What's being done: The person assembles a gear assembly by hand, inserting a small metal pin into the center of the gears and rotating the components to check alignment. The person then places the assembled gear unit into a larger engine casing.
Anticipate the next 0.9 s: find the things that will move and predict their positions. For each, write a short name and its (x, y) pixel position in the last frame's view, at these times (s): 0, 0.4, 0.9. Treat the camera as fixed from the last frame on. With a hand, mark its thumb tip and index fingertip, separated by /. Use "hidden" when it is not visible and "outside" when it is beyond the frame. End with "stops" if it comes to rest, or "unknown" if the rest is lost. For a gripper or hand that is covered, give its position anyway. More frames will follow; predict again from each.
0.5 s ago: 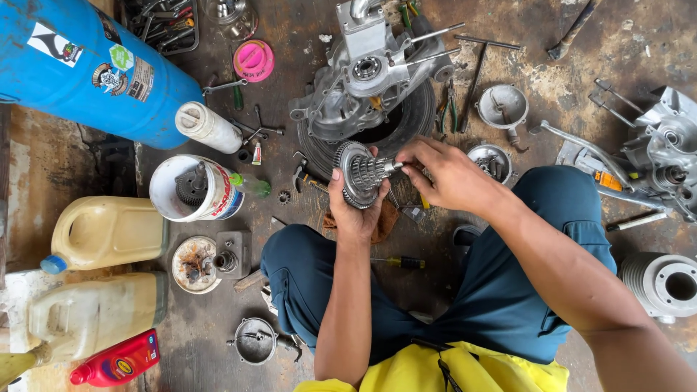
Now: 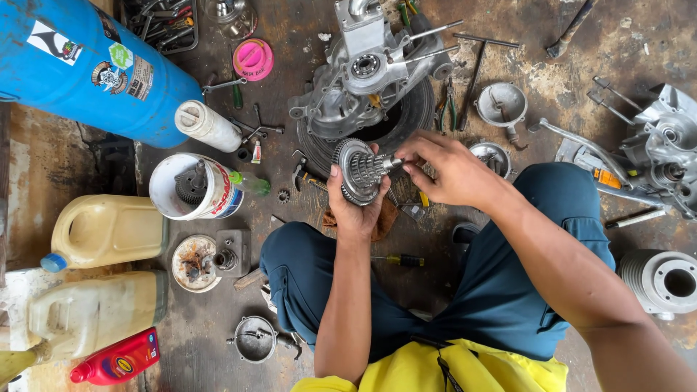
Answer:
left hand: (330, 164)/(357, 147) (334, 170)/(356, 157) (346, 173)/(332, 163)
right hand: (408, 167)/(403, 161) (382, 184)/(376, 161) (369, 199)/(358, 155)

